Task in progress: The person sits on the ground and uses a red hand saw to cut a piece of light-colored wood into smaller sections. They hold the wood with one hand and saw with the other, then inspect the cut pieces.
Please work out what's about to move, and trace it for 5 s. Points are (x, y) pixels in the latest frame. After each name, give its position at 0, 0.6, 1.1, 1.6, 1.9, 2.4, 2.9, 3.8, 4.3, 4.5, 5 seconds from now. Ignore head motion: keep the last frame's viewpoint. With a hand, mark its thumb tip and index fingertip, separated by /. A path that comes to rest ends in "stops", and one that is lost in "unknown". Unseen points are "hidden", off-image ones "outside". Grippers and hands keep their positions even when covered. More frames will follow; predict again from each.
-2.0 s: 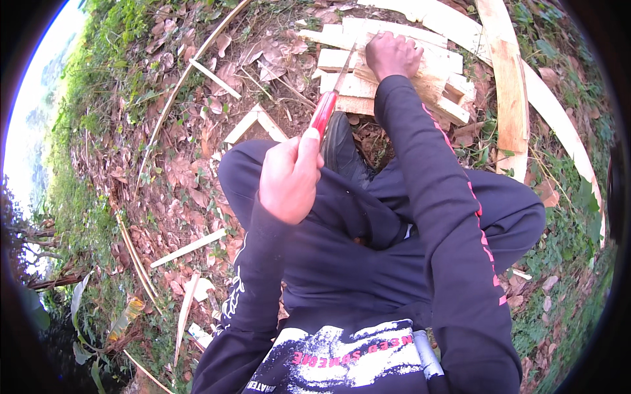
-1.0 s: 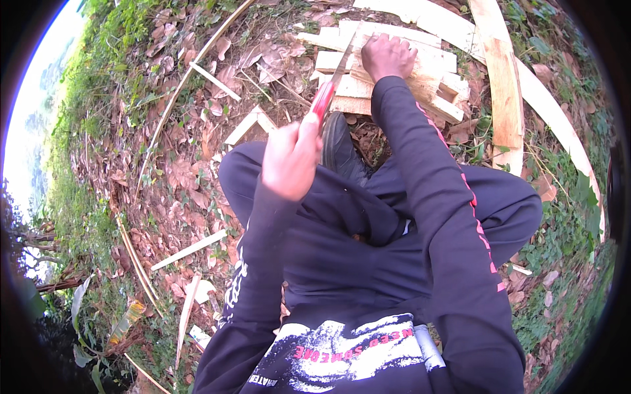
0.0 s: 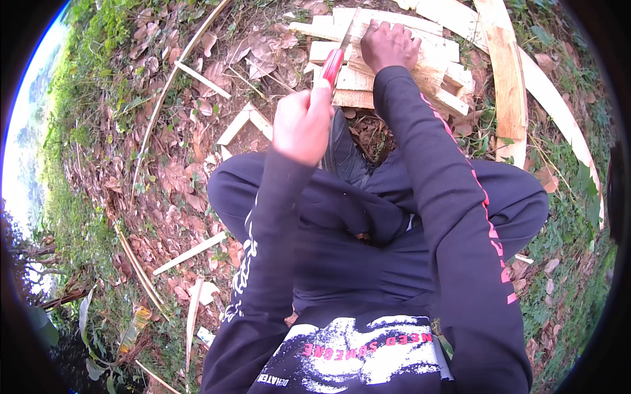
red-handled hand saw: (339, 52) (342, 60) (334, 83) (332, 51) (337, 56) (329, 70) (340, 70) (331, 81) (332, 75) (331, 92) (341, 45)
left hand: (318, 94)/(325, 131) (324, 101)/(331, 133) (324, 106)/(330, 139) (323, 86)/(326, 122) (322, 96)/(323, 128) (315, 117)/(320, 144) (333, 119)/(332, 144) (327, 154)/(325, 143) (327, 149)/(327, 144) (329, 156)/(329, 148) (337, 122)/(337, 117)
right hand: (376, 22)/(386, 29) (377, 24)/(389, 35) (384, 29)/(395, 32) (384, 28)/(397, 29) (385, 24)/(399, 29) (387, 33)/(400, 33) (387, 33)/(398, 37) (384, 33)/(394, 38) stops

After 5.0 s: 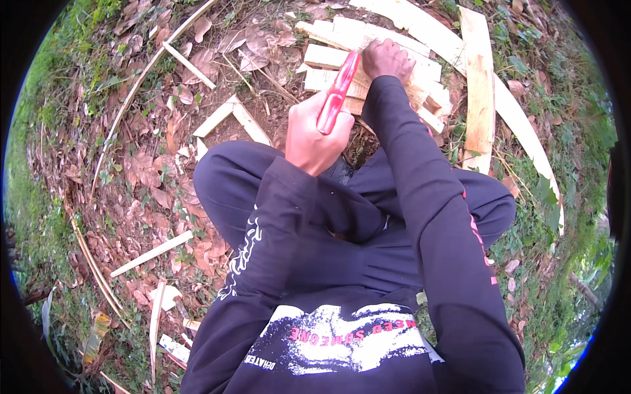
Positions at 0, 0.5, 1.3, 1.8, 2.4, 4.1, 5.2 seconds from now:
red-handled hand saw: (354, 54) (329, 103) (323, 100) (330, 105) (324, 104) (337, 122) (341, 82)
left hand: (338, 124)/(337, 119) (324, 153)/(327, 143) (299, 173)/(296, 165) (315, 177)/(314, 171) (304, 181)/(306, 171) (330, 196)/(323, 192) (330, 154)/(325, 154)

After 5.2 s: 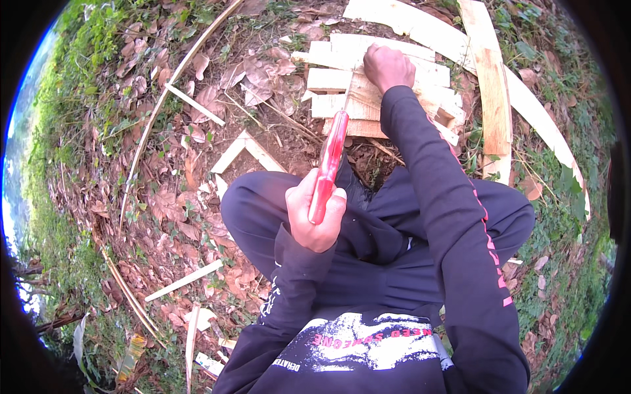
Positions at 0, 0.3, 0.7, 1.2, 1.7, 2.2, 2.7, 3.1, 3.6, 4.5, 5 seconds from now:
red-handled hand saw: (342, 112) (341, 129) (346, 120) (358, 83) (344, 104) (341, 108) (345, 109) (345, 118) (357, 126) (352, 110) (352, 77)
thin light wood stick: (348, 64) (349, 64) (349, 63) (351, 59) (348, 62) (347, 61) (348, 58) (353, 57) (351, 63) (353, 56) (356, 49)
left hand: (340, 190)/(335, 190) (339, 208)/(334, 201) (340, 200)/(339, 186) (349, 167)/(348, 160) (332, 183)/(332, 174) (326, 189)/(324, 177) (326, 183)/(331, 158) (335, 198)/(331, 193) (359, 204)/(353, 201) (356, 186)/(352, 177) (358, 158)/(355, 152)
right hand: (375, 47)/(378, 65) (378, 50)/(379, 66) (378, 51)/(379, 68) (380, 49)/(380, 66) (377, 52)/(378, 71) (379, 52)/(380, 68) (379, 52)/(378, 70) (379, 48)/(382, 61) (376, 47)/(383, 63) (383, 48)/(390, 61) (386, 48)/(392, 59)

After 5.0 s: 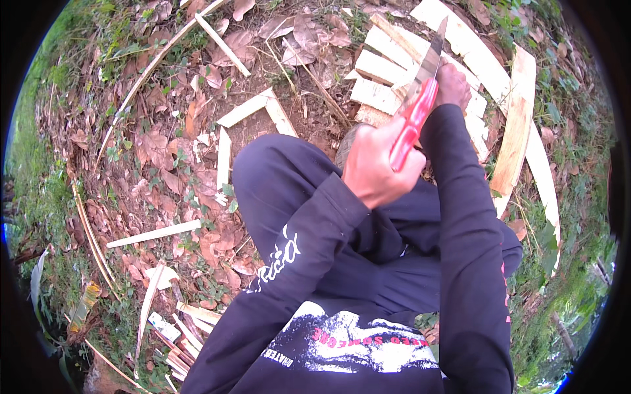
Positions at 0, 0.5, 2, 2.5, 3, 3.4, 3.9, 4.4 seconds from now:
red-handled hand saw: (428, 81) (403, 109) (398, 110) (412, 105) (422, 89) (426, 72) (414, 108) (425, 88)
thin light wood stick: (412, 49) (415, 53) (396, 61) (397, 62) (396, 62) (398, 57) stops
left hand: (406, 159)/(404, 152) (364, 184)/(363, 183) (379, 196)/(376, 189) (395, 186)/(391, 181) (405, 161)/(402, 160) (406, 146)/(406, 143) (395, 180)/(397, 168) (395, 168)/(394, 162)
right hand: (443, 61)/(441, 73) (442, 58)/(440, 72) (434, 60)/(427, 74) (432, 61)/(426, 74) (432, 61)/(425, 74) (432, 59)/(425, 72) stops

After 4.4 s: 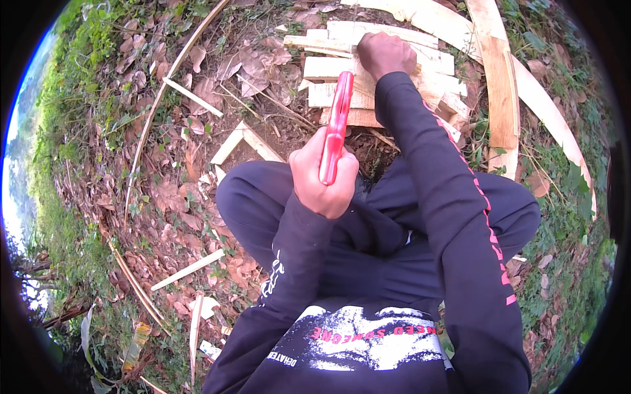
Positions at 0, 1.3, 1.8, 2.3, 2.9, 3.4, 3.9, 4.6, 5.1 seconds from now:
red-handled hand saw: (347, 74) (352, 52) (331, 116) (314, 132) (324, 158) (319, 160) (339, 106) (326, 135) (331, 117)
left hand: (344, 162)/(342, 157) (349, 133)/(349, 135) (322, 203)/(324, 197) (303, 225)/(304, 224) (318, 242)/(310, 244) (312, 242)/(304, 245) (331, 191)/(327, 192) (314, 213)/(317, 206) (314, 192)/(315, 191)

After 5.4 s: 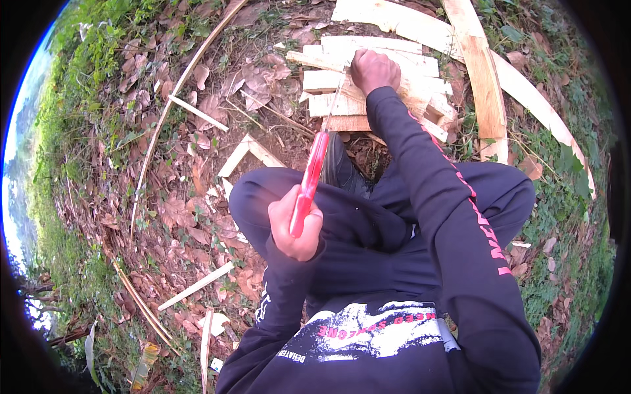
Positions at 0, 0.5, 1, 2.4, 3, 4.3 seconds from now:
red-handled hand saw: (323, 133) (330, 105) (341, 134) (317, 124) (229, 186) (185, 185)
thin light wood stick: (341, 65) (346, 58) (343, 67) (343, 65) (389, 88) (380, 153)
left hand: (317, 196)/(318, 195) (315, 186)/(315, 187) (342, 209)/(341, 207) (307, 201)/(307, 201) (196, 293)/(224, 259) (382, 160)/(351, 163)
right hand: (364, 52)/(367, 67) (366, 49)/(367, 63) (366, 49)/(373, 64) (365, 53)/(371, 64) (410, 112)/(415, 101) (392, 152)/(402, 151)

